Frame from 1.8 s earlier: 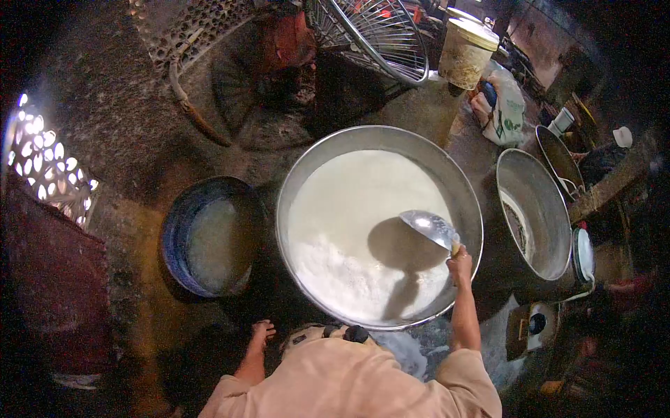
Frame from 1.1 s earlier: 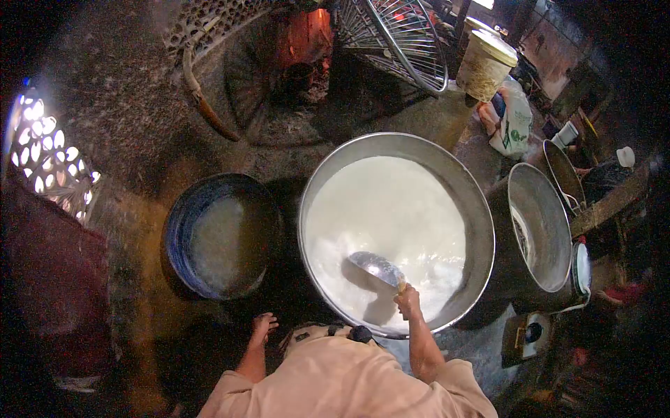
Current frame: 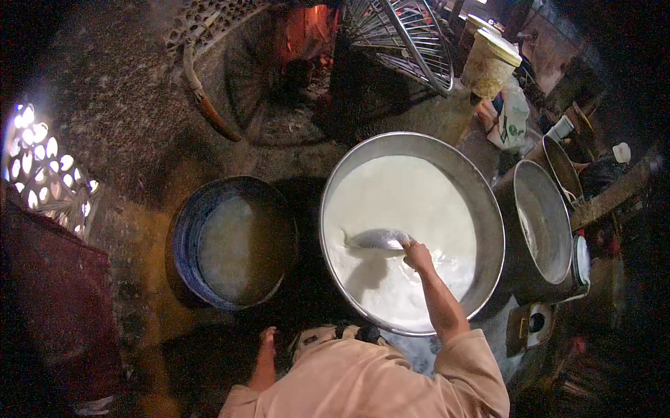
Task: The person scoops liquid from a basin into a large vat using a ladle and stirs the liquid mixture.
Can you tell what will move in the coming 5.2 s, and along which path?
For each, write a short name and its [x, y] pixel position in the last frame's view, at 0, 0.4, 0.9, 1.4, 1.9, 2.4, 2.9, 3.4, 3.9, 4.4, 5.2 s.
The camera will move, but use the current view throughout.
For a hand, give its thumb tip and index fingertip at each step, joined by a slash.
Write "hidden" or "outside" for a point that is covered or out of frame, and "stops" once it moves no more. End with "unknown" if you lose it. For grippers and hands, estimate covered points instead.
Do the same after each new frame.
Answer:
metal ladle with wooden handle: [378, 239] [410, 278] [460, 283] [444, 252] [394, 271] [382, 249] [380, 240] [420, 285] [469, 261] [430, 261] [383, 269]
left hand: [274, 329]/[275, 326] [284, 317]/[284, 313] [297, 330]/[297, 325] [300, 338]/[297, 333] [290, 323]/[290, 319] [281, 315]/[280, 311] [277, 328]/[278, 326] [291, 319]/[291, 315] [299, 330]/[299, 326] [293, 330]/[294, 328] [285, 316]/[284, 313]
right hand: [408, 252]/[406, 247] [432, 292]/[431, 283] [494, 299]/[494, 290] [464, 278]/[465, 273] [416, 298]/[418, 292] [429, 280]/[427, 266] [410, 253]/[412, 249] [443, 299]/[445, 293] [499, 285]/[499, 274] [452, 286]/[452, 280] [422, 301]/[421, 285]

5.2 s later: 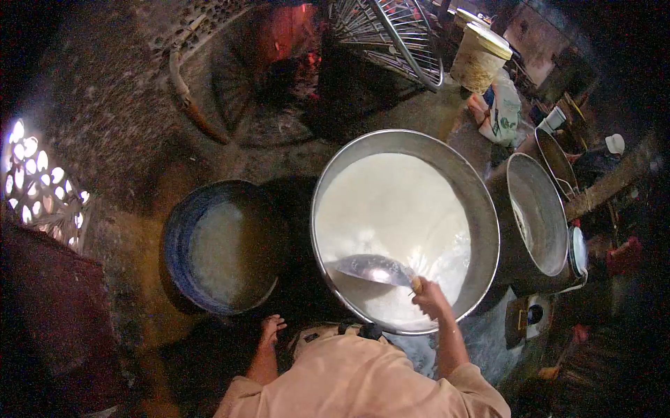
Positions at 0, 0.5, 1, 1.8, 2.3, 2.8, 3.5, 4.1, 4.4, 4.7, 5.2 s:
metal ladle with wooden handle: [375, 270] [366, 226] [403, 274] [455, 238] [406, 262] [372, 276] [370, 236] [420, 285] [450, 282] [457, 239] [408, 262]
left hand: [280, 318]/[279, 315] [269, 327]/[272, 326] [278, 322]/[279, 318] [296, 334]/[294, 330] [289, 334]/[286, 329] [279, 320]/[279, 315] [272, 334]/[271, 329] [288, 324]/[288, 320] [295, 329]/[294, 325] [292, 333]/[292, 330] [283, 334]/[280, 330]
right hand: [416, 300]/[414, 284] [399, 240]/[399, 235] [426, 287]/[424, 281] [479, 266]/[481, 255] [429, 287]/[429, 281] [403, 307]/[403, 297] [402, 246]/[401, 242] [446, 301]/[445, 292] [485, 295]/[483, 285] [479, 269]/[482, 261] [432, 287]/[433, 281]

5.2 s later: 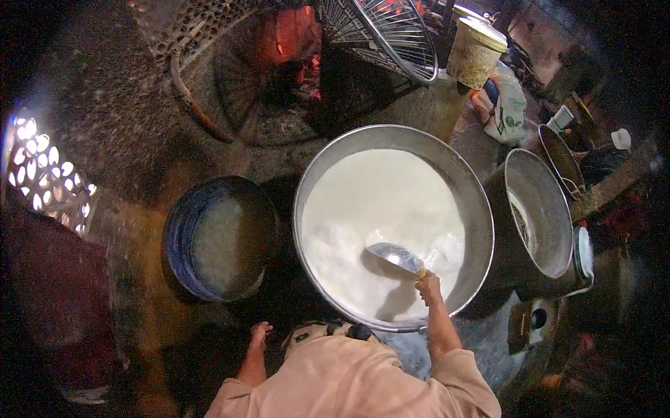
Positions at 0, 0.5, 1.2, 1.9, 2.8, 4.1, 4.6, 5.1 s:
metal ladle with wooden handle: [395, 257] [363, 277] [228, 206] [244, 205] [185, 248] [361, 257] [386, 266] [432, 235]
left hand: [270, 325]/[268, 321] [258, 308]/[260, 306] [240, 347]/[245, 344] [217, 373]/[223, 373] [201, 362]/[206, 362] [232, 353]/[232, 351] [231, 347]/[233, 345] [240, 328]/[242, 325]
right hand: [420, 283]/[421, 278] [395, 310]/[399, 299] [260, 249]/[267, 242] [263, 225]/[269, 227] [195, 271]/[201, 276] [363, 299]/[365, 300] [388, 301]/[389, 304] [446, 275]/[455, 269]

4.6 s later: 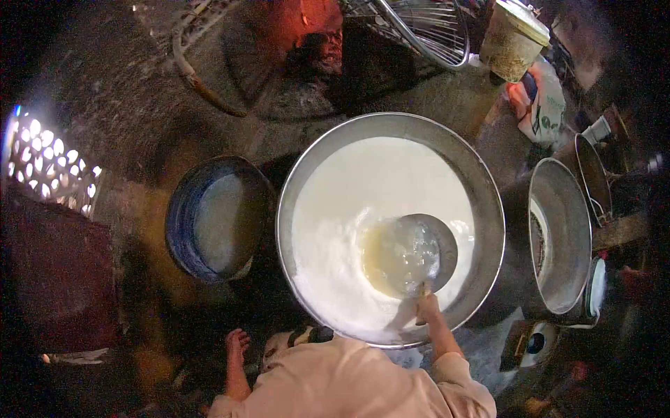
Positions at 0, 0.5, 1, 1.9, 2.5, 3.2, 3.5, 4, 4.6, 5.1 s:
metal ladle with wooden handle: [417, 255] [473, 226] [326, 198] [380, 291] [454, 267] [376, 272] [344, 274] [319, 207] [353, 264] [394, 310]
left hand: [237, 332]/[239, 330] [248, 313]/[251, 309] [236, 315]/[240, 314] [240, 296]/[244, 294] [264, 328]/[264, 328] [256, 319]/[257, 315] [251, 302]/[254, 300] [239, 305]/[244, 298] [244, 306]/[246, 300] [256, 309]/[258, 305]
right hand: [415, 295]/[415, 299] [483, 274]/[494, 268] [355, 223]/[357, 210] [404, 315]/[405, 301] [478, 308]/[484, 296] [395, 305]/[399, 298] [366, 313]/[372, 302] [352, 243]/[360, 227] [373, 285]/[377, 279] [425, 336]/[431, 325]

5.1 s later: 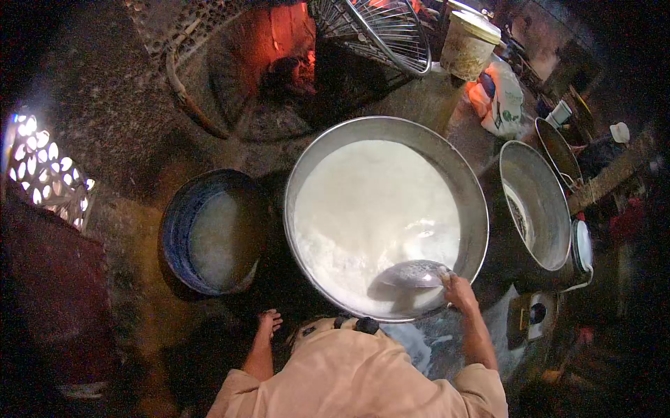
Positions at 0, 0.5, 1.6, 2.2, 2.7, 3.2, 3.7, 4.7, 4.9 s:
metal ladle with wooden handle: [415, 275] [441, 225] [347, 252] [343, 222] [392, 264] [439, 258] [418, 235] [351, 242] [342, 201]
left hand: [275, 313]/[275, 310] [286, 330]/[282, 324] [263, 322]/[264, 312] [258, 320]/[263, 320] [267, 311]/[269, 308] [282, 321]/[279, 317] [277, 324]/[276, 320] [263, 319]/[262, 308] [262, 324]/[261, 311]
right hand: [448, 290]/[450, 280] [463, 251]/[467, 241] [385, 283]/[386, 270] [375, 232]/[369, 222] [416, 277]/[417, 270] [478, 275]/[476, 264] [443, 260]/[443, 255] [397, 273]/[395, 257] [385, 222]/[385, 204]

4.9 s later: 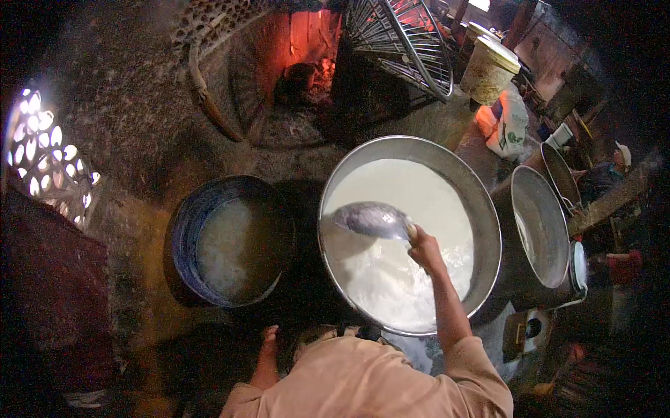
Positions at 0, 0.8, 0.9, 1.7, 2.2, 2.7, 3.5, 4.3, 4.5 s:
metal ladle with wooden handle: [373, 220] [411, 282] [418, 287] [448, 253] [402, 273] [377, 272] [394, 261] [469, 278] [470, 246]
left hand: [277, 337]/[275, 323] [285, 324]/[286, 321] [288, 324]/[288, 321] [298, 339]/[294, 335] [291, 332]/[289, 329] [280, 338]/[279, 325] [281, 335]/[279, 331] [299, 334]/[296, 331] [298, 337]/[296, 332]
right hand: [413, 244]/[414, 227] [435, 299]/[431, 285] [442, 303]/[438, 289] [467, 280]/[467, 272] [424, 300]/[425, 291] [418, 303]/[417, 290] [420, 271]/[422, 267] [502, 295]/[502, 286] [490, 277]/[494, 264]

